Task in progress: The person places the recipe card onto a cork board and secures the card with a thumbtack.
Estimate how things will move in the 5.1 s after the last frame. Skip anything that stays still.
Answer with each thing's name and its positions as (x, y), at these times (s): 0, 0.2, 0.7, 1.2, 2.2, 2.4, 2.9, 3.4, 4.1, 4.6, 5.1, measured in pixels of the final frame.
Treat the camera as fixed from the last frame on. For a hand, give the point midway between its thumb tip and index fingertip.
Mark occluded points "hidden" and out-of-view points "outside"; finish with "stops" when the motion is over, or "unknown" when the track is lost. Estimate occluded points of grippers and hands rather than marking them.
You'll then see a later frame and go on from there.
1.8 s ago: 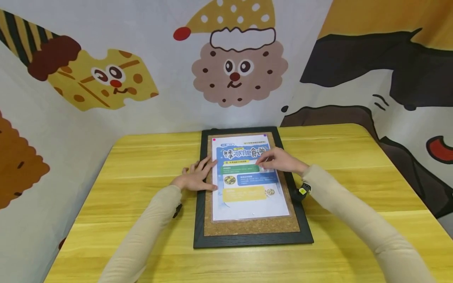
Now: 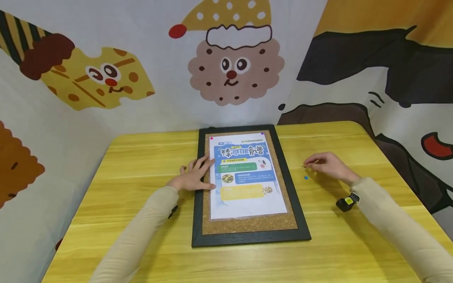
white thumbtack: (305, 167) (305, 167) (305, 167) (304, 168) (296, 165) (292, 165) (287, 166) (275, 170) (261, 173) (249, 176) (240, 180)
right hand: (309, 165) (309, 166) (307, 168) (307, 167) (299, 163) (295, 165) (287, 167) (277, 173) (263, 176) (250, 179) (241, 182)

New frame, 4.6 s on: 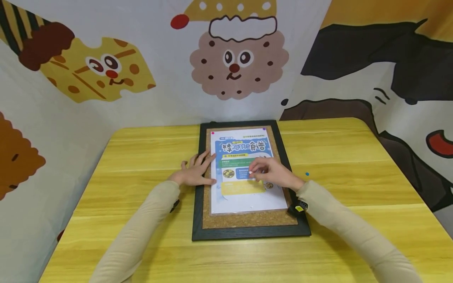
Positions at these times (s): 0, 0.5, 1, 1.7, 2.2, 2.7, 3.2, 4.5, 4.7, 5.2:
white thumbtack: (251, 172) (242, 176) (234, 180) (224, 190) (218, 198) (214, 207) (213, 210) stops
right hand: (252, 175) (242, 178) (234, 182) (225, 192) (219, 201) (214, 210) stops

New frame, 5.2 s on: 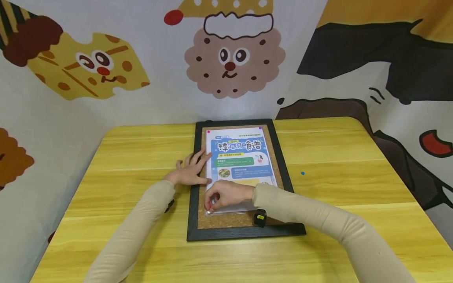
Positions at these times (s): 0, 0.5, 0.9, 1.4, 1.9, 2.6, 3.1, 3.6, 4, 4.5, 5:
right hand: (209, 212) (210, 214) (210, 213) (208, 212) (215, 206) (236, 195) (252, 187) (270, 181) (282, 176) (298, 168) (305, 171)

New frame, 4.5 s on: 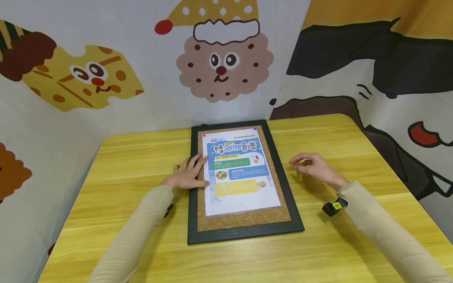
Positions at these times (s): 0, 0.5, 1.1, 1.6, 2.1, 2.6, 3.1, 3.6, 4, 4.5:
blue thumbtack: (298, 170) (298, 170) (298, 169) (296, 168) (295, 170) (292, 172) (286, 178) (282, 184) (278, 191) (278, 200)
right hand: (293, 166) (300, 168) (300, 171) (297, 169) (295, 171) (292, 173) (286, 180) (281, 186) (278, 194) (278, 204)

